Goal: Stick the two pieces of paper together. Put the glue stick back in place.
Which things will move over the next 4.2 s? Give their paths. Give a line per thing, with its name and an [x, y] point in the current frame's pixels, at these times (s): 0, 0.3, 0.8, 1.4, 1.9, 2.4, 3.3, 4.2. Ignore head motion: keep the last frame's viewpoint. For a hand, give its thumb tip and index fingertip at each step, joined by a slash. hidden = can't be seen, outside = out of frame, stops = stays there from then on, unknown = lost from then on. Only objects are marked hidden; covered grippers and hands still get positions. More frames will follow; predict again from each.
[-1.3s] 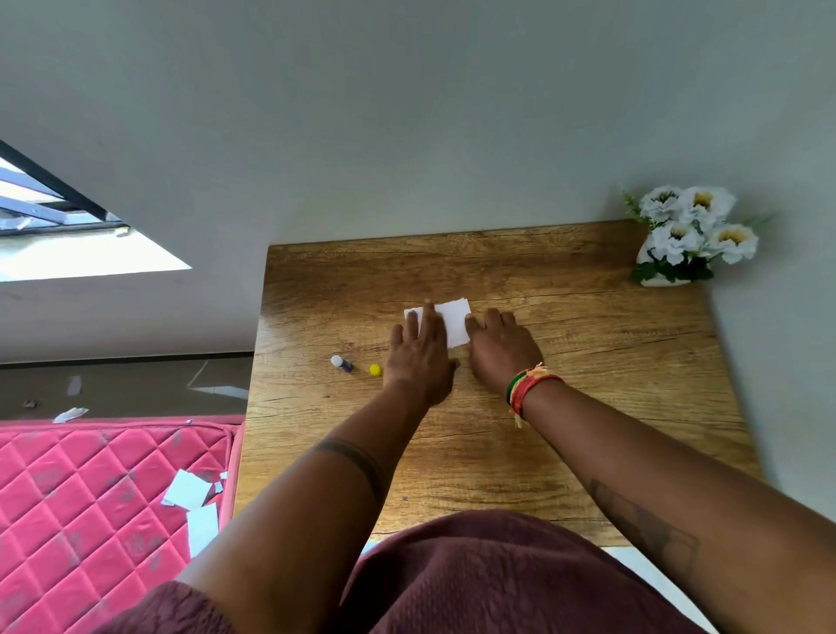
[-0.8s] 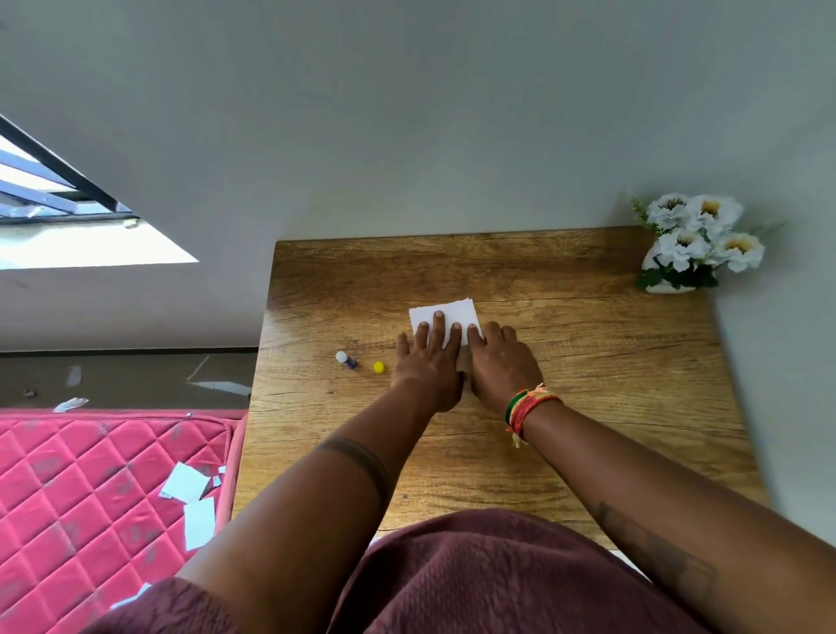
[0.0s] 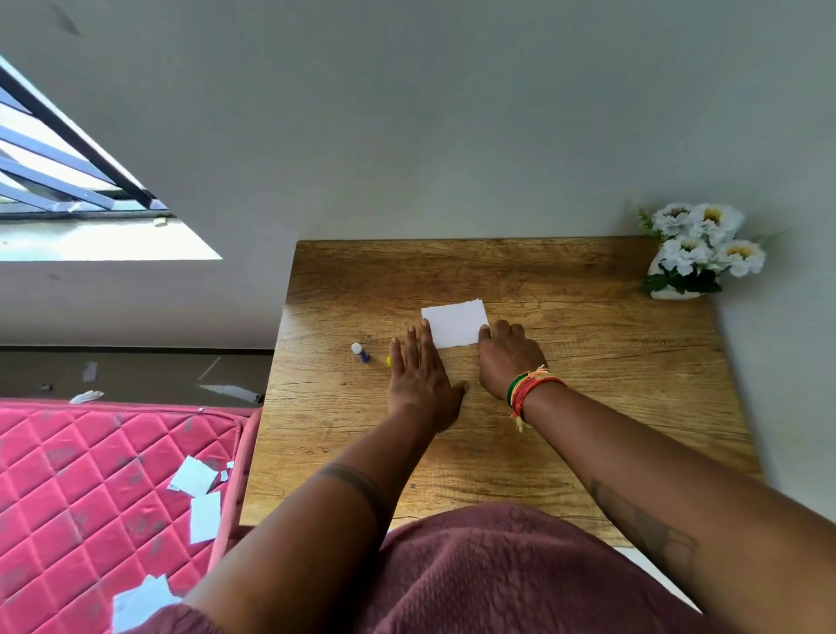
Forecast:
glue stick with blue body: [361, 352] [361, 352] [361, 352] [358, 353] [363, 349] [377, 345] [387, 331] [403, 300]
yellow glue stick cap: [388, 359] [388, 359] [388, 359] [386, 354] [362, 335] [373, 330] [386, 316] [399, 294]
left hand: [465, 378]/[425, 328] [457, 380]/[429, 341] [377, 380]/[373, 385] [368, 362]/[356, 341] [366, 350]/[365, 346] [378, 344]/[385, 357] [390, 331]/[393, 329] [370, 306]/[372, 296]
right hand: [490, 360]/[490, 331] [491, 354]/[489, 334] [421, 365]/[422, 353] [385, 356]/[383, 348] [365, 333]/[358, 324] [388, 353]/[371, 315] [387, 350]/[384, 306] [394, 311]/[402, 299]

